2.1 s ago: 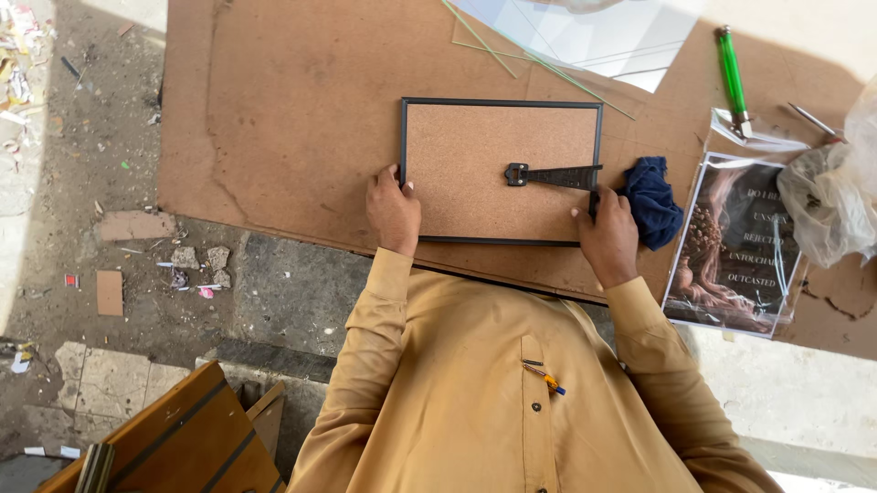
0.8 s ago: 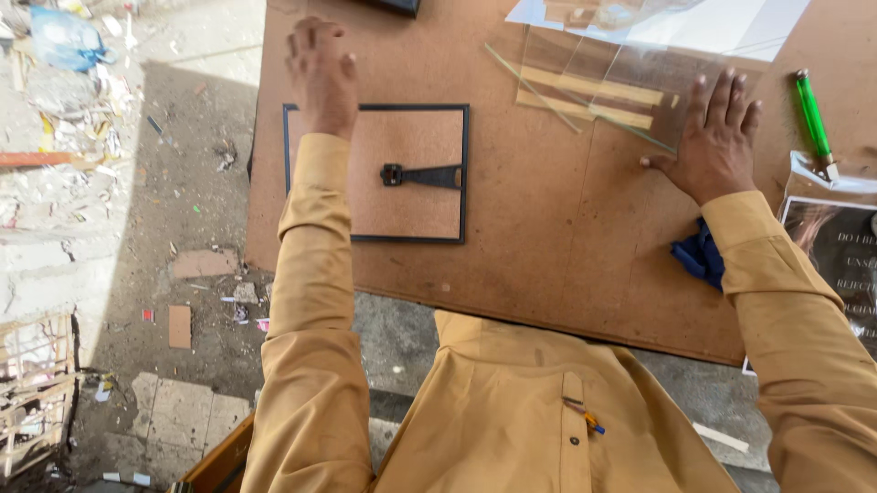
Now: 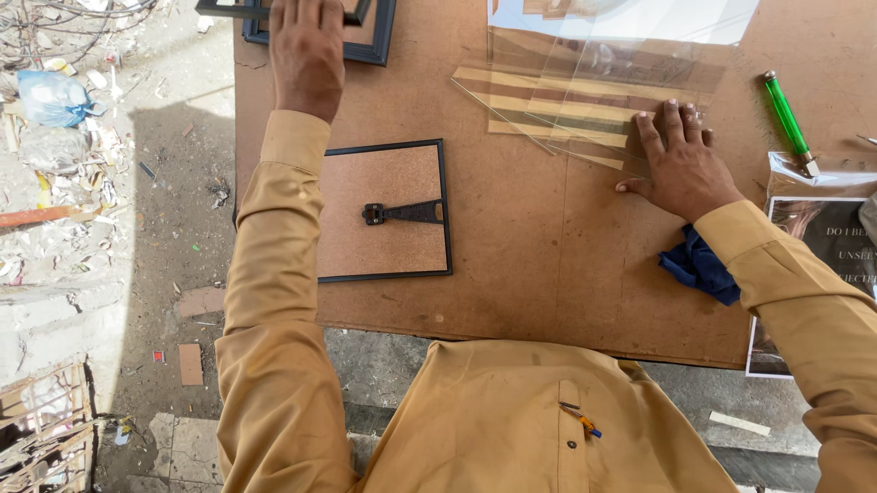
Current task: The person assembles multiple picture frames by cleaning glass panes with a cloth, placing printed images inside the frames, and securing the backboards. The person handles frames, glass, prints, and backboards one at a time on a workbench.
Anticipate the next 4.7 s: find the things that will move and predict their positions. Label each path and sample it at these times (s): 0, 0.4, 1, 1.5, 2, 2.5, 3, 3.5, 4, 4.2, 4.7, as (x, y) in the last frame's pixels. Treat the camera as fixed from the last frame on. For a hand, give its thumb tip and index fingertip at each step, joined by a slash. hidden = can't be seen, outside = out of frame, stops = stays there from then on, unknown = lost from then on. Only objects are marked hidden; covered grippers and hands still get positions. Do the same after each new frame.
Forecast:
black open picture frame: (281, 4) (324, 76) (563, 259) (574, 262) (562, 272) stops
clear glass pane: (610, 75) (610, 75) (610, 75) (613, 60) (686, 54) (610, 281) (641, 333) (658, 391) (688, 423) (682, 416) (563, 326)
dark blue cloth: (696, 266) (696, 266) (696, 266) (696, 266) (696, 266) (696, 266) (858, 285) (601, 340) (650, 377) (631, 382) (750, 247)
left hand: (330, 12)/(332, 5) (307, 170)/(314, 170) (489, 341)/(503, 320) (669, 235)/(631, 178) (655, 221)/(624, 170) (495, 289)/(515, 274) (592, 363)/(574, 371) (680, 436)/(613, 364) (701, 434)/(699, 378) (685, 445)/(688, 392) (454, 377)/(475, 328)
right hand: (616, 189)/(645, 114) (710, 101)/(683, 98) (662, 207)/(681, 207) (704, 31)/outside outside (706, 232)/(703, 230) outside (618, 369)/(638, 354) (656, 405)/(668, 400) (651, 402)/(650, 391) (757, 239)/(752, 226)

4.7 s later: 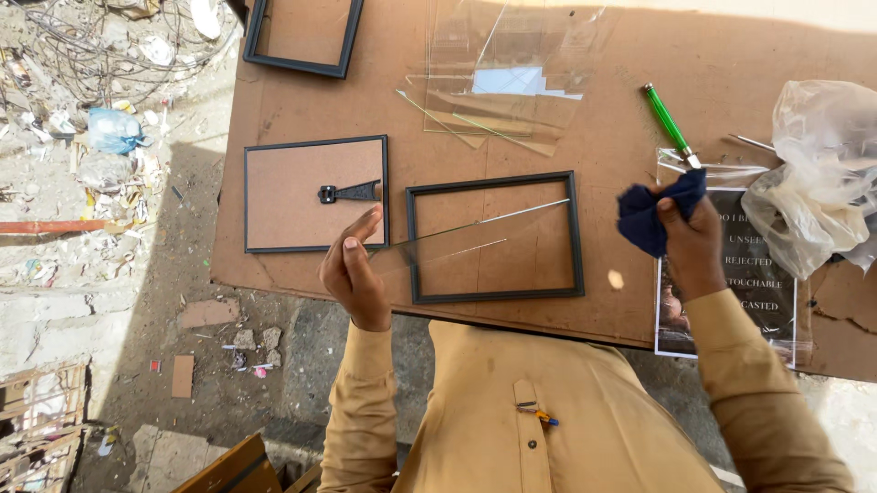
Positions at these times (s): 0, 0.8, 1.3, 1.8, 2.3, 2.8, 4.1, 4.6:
clear glass pane: (463, 238) (509, 240) (514, 250) (467, 226) (499, 247) (484, 242) (525, 229) (460, 241)
dark blue cloth: (655, 212) (560, 253) (587, 237) (536, 212) (513, 279) (635, 204) (657, 227) (552, 226)
left hand: (347, 230)/(374, 205) (538, 226)/(541, 206) (473, 237)/(495, 206) (358, 231)/(390, 199) (501, 231)/(500, 211) (387, 252)/(408, 239) (469, 214)/(489, 192) (370, 224)/(352, 196)
right hand: (648, 195)/(647, 187) (560, 246)/(556, 232) (594, 223)/(595, 224) (508, 209)/(516, 198) (504, 263)/(503, 248) (632, 218)/(616, 198) (665, 228)/(657, 208) (526, 240)/(527, 229)

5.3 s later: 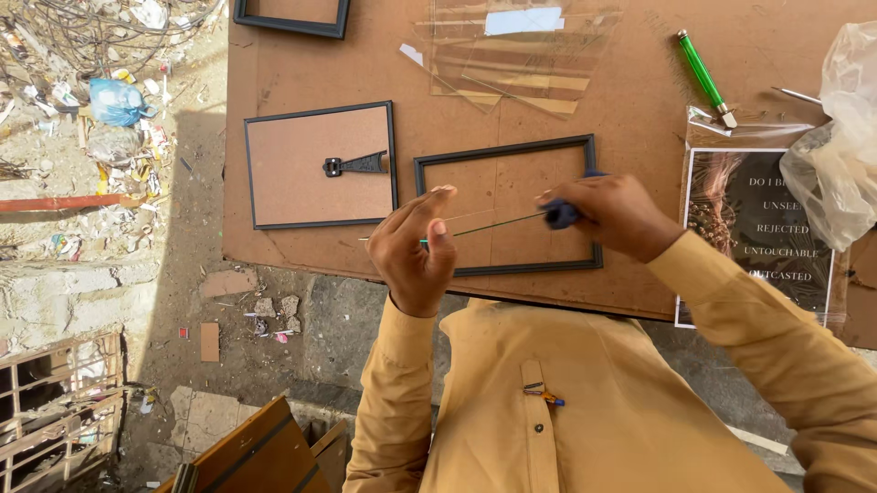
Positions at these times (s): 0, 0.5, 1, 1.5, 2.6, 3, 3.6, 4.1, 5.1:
clear glass pane: (480, 226) (438, 215) (434, 195) (426, 213) (485, 222) (484, 214) (419, 210) (406, 211) (489, 195)
dark blue cloth: (562, 211) (482, 193) (446, 263) (487, 175) (508, 234) (566, 191) (417, 286) (427, 187) (440, 242)
left hand: (437, 215)/(444, 191) (359, 222)/(366, 173) (339, 245)/(359, 189) (343, 246)/(358, 187) (494, 225)/(471, 185) (412, 206)/(420, 184) (311, 238)/(339, 185) (312, 249)/(338, 198) (425, 229)/(416, 236)
right hand: (567, 224)/(544, 204) (461, 220)/(459, 177) (435, 315)/(412, 252) (451, 206)/(457, 165) (505, 237)/(495, 221) (568, 187)/(567, 178) (421, 339)/(403, 272) (421, 232)/(412, 189) (443, 243)/(445, 227)

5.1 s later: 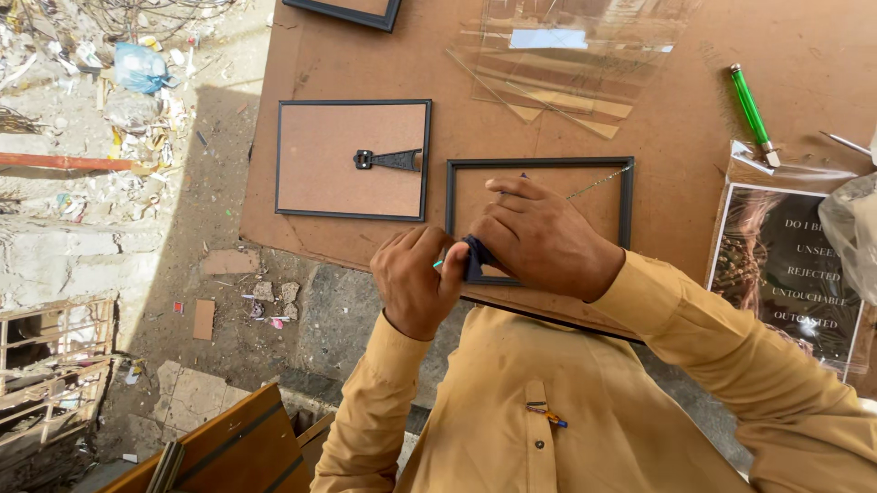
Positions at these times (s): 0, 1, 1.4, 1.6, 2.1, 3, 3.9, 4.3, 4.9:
clear glass pane: (534, 212) (487, 215) (546, 235) (525, 259) (485, 226) (533, 232) (559, 217) (556, 220) (545, 209)
dark blue cloth: (476, 253) (601, 212) (568, 270) (586, 259) (582, 209) (622, 218) (648, 233) (640, 230) (643, 221)
left hand: (467, 241)/(451, 245) (360, 230)/(348, 195) (539, 240)/(566, 222) (519, 255)/(546, 233) (376, 224)/(412, 201) (422, 229)/(444, 214) (449, 226)/(442, 223) (458, 231)/(446, 228) (457, 226)/(440, 216)
right hand: (478, 255)/(483, 239) (605, 209)/(606, 208) (559, 265)/(560, 252) (578, 246)/(590, 242) (554, 220)/(568, 206) (632, 219)/(622, 210) (634, 214)/(630, 219) (624, 211)/(620, 216) (644, 237)/(663, 202)

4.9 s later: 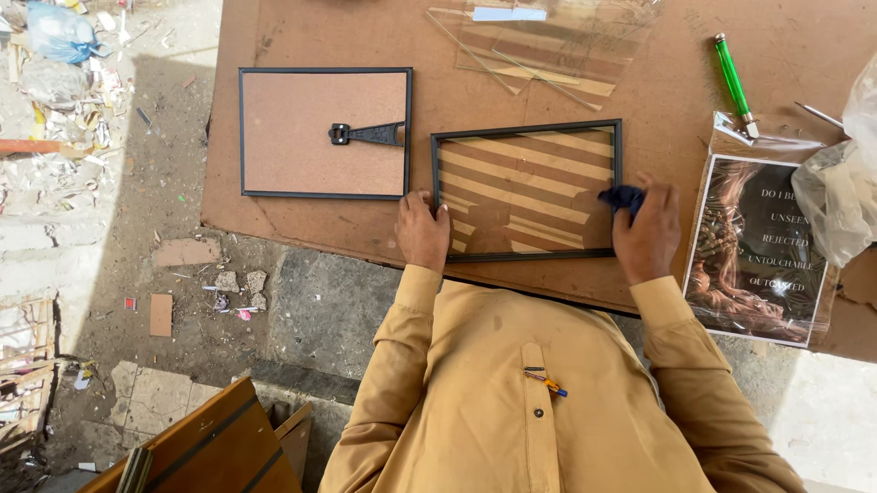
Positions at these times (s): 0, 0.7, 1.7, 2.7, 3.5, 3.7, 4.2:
black open picture frame: (528, 190) (498, 181) stops
clear glass pane: (528, 190) (500, 175) stops
dark blue cloth: (623, 200) (637, 180) stops
dark print reading 'Should I Speak': hidden hidden hidden hidden (717, 361) (722, 376) (734, 366)
left hand: (444, 207)/(427, 196) (673, 352)/(710, 322) (695, 350)/(729, 310) (701, 353)/(747, 325) (720, 335)/(760, 315) (719, 326)/(758, 311) (716, 389)/(761, 328)
right hand: (629, 212)/(648, 177) (713, 371)/(708, 363) (765, 359)/(752, 343) (741, 356)/(732, 349) (730, 374)/(724, 372) (735, 402)/(729, 401) (752, 396)/(743, 381)

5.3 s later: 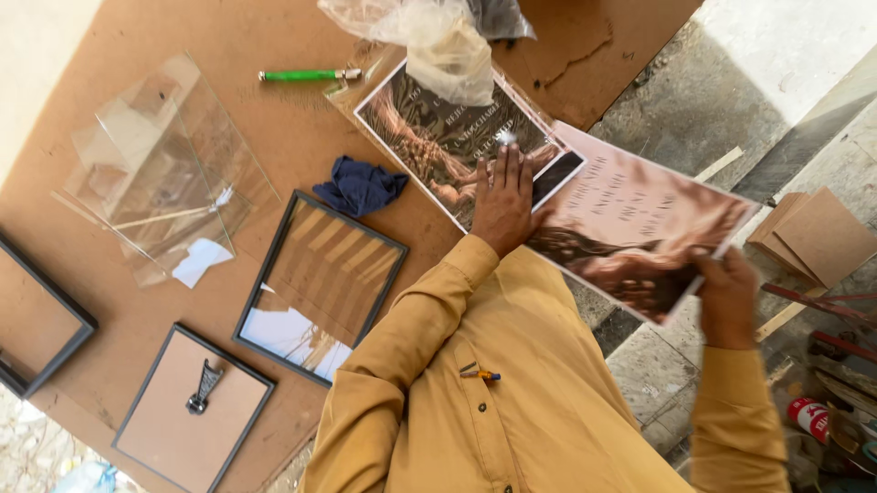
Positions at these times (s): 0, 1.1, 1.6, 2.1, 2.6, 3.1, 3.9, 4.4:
black open picture frame: (322, 289) (322, 289) (324, 281) (325, 279) (336, 303) (339, 337) (349, 301) (347, 306)
pink print reading 'Let Go': (633, 223) (305, 336) (302, 302) (305, 298) (302, 333) (290, 377) (341, 304) (336, 309)
left hand: (544, 204)/(522, 157) (270, 386)/(263, 370) (293, 351)/(283, 375) (297, 354)/(287, 371) (264, 418)/(263, 423) (229, 487)/outside (314, 364)/(301, 375) (310, 369)/(299, 380)
right hand: (699, 258)/(692, 259) (336, 290)/(326, 295) (335, 239)/(317, 253) (329, 250)/(325, 225) (322, 259)/(310, 235) (318, 256)/(326, 240) outside outside

